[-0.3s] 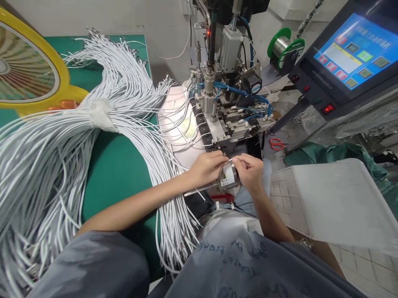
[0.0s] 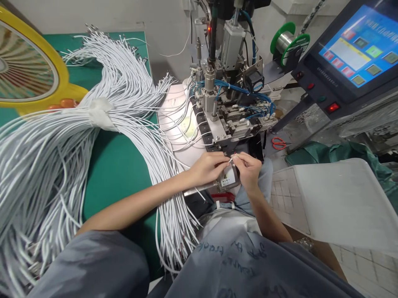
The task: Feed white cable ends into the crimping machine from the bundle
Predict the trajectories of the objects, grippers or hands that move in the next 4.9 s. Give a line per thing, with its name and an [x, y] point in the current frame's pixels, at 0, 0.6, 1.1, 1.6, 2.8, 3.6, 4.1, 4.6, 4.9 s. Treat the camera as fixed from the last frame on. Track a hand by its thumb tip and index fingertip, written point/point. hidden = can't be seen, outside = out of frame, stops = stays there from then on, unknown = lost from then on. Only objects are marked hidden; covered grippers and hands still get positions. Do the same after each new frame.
white cable: [229, 161] [224, 155] [224, 155] [223, 155] [186, 141] stops
white cable: hidden hidden hidden hidden [229, 163] [227, 153] stops
left hand: [229, 163]/[230, 166] [215, 158]/[220, 157] [214, 159]/[223, 154] [215, 159]/[222, 154] [227, 162]/[224, 165] [222, 156]/[223, 158] [222, 156]/[224, 159] [223, 155]/[223, 159] [220, 155]/[221, 155]
right hand: [233, 156]/[229, 160] [228, 153]/[228, 156] [226, 152]/[227, 156] [224, 150]/[228, 156] [229, 165]/[231, 161] [228, 154]/[226, 157] stops

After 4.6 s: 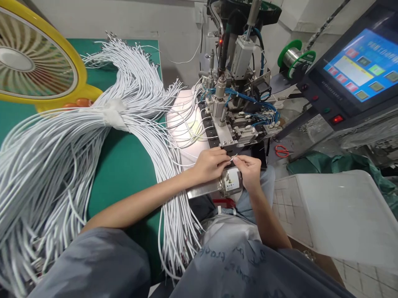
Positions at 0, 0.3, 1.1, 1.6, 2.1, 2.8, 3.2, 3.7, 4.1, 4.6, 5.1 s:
white cable: [232, 158] [232, 156] [231, 157] [230, 157] [229, 156] [227, 157] [226, 159] [217, 154] [222, 159] [198, 157] [198, 157]
white cable: hidden hidden hidden hidden hidden hidden hidden hidden [195, 207] [230, 190] [238, 163]
left hand: [229, 159]/[230, 163] [227, 159]/[227, 159] [220, 161]/[224, 163] [221, 163]/[227, 159] [222, 162]/[226, 159] [214, 163]/[214, 168] [213, 162]/[213, 167] [210, 155]/[211, 158] [218, 162]/[217, 166] [243, 181]/[238, 182] [235, 164]/[237, 166]
right hand: [232, 159]/[230, 160] [234, 157]/[232, 164] [235, 157]/[232, 159] [232, 156]/[232, 160] [231, 155]/[232, 157] [232, 155]/[234, 160] [235, 154]/[237, 160] [192, 209]/[191, 212] [197, 207]/[195, 215] [221, 188]/[215, 185] [241, 163]/[239, 161]

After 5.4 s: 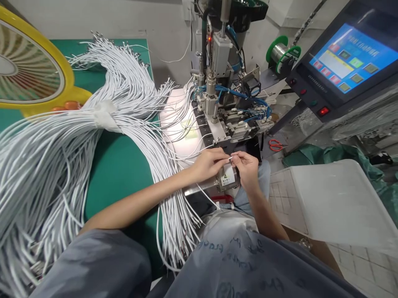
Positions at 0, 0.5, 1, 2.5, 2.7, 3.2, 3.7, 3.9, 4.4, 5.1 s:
white cable: [230, 158] [230, 159] [229, 157] [227, 157] [227, 154] [228, 155] [224, 151] stops
left hand: [229, 160]/[232, 162] [225, 160]/[231, 164] [224, 160]/[226, 161] [227, 159]/[227, 164] [227, 158]/[229, 161] [226, 158]/[228, 162] [216, 157]/[223, 154] stops
right hand: [232, 156]/[230, 156] [232, 159]/[232, 163] [233, 156]/[229, 163] [232, 154]/[229, 153] [233, 152]/[232, 154] [231, 153]/[232, 155] [226, 153]/[227, 155] stops

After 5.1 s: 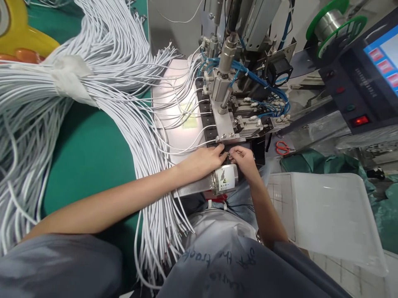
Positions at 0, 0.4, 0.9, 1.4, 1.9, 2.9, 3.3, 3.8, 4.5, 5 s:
white cable: [227, 154] [225, 154] [215, 151] [191, 142] stops
white cable: hidden hidden hidden [235, 176] [237, 164] [231, 163] [233, 165] [233, 163] [233, 160] [228, 154]
left hand: [217, 159]/[223, 155] [210, 158]/[210, 162] [204, 151]/[206, 151] [237, 174]/[228, 174] [231, 164]/[234, 166] [225, 162]/[226, 162] [229, 163]/[231, 167] [232, 164]/[232, 169] [232, 163]/[234, 165] [219, 157]/[224, 157]
right hand: [229, 151]/[229, 153] [229, 150]/[231, 158] [198, 203]/[196, 205] [230, 178]/[233, 180] [240, 163]/[238, 161] [236, 160]/[232, 171] [237, 161]/[236, 171] [237, 158]/[234, 153] [241, 154]/[238, 159] [233, 153]/[231, 156]

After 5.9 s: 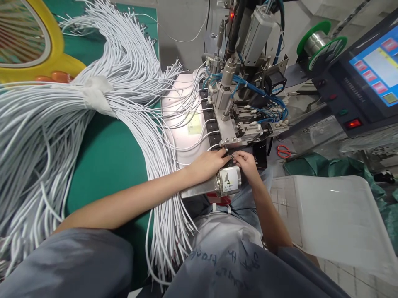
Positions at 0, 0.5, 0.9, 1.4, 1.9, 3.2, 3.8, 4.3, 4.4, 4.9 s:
white cable: [231, 156] [228, 157] [218, 154] [216, 151] [193, 156] stops
white cable: hidden hidden hidden [181, 187] [226, 194] [236, 160] [233, 158] [235, 160] [234, 160] [232, 158]
left hand: [222, 160]/[229, 158] [218, 161]/[219, 163] [208, 153]/[210, 155] [209, 152]/[209, 154] [242, 179]/[238, 178] [230, 160]/[233, 164] [226, 159]/[225, 161] [232, 161]/[233, 165] [232, 161]/[233, 164] [227, 159]/[224, 162]
right hand: [233, 154]/[232, 156] [230, 152]/[233, 160] [235, 172]/[230, 176] [179, 189]/[178, 191] [208, 189]/[205, 193] [237, 160]/[233, 163] [236, 158]/[231, 164] [237, 157]/[232, 160] [236, 156]/[230, 160] [233, 156]/[232, 165]

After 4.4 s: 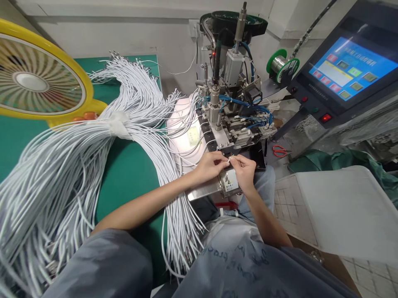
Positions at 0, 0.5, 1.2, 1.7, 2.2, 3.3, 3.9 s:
white cable: [229, 161] [227, 160] [230, 159] [228, 160] [228, 160] [216, 155] [197, 165]
left hand: [228, 162]/[229, 165] [224, 161]/[222, 165] [227, 163]/[227, 165] [220, 164]/[226, 162] [219, 164]/[226, 161] [210, 163]/[212, 165] [186, 121]/[185, 110]
right hand: [231, 158]/[227, 162] [229, 159]/[229, 166] [233, 157]/[232, 162] [230, 158]/[230, 161] [229, 158]/[231, 162] [240, 158]/[237, 163] [221, 174]/[218, 177]

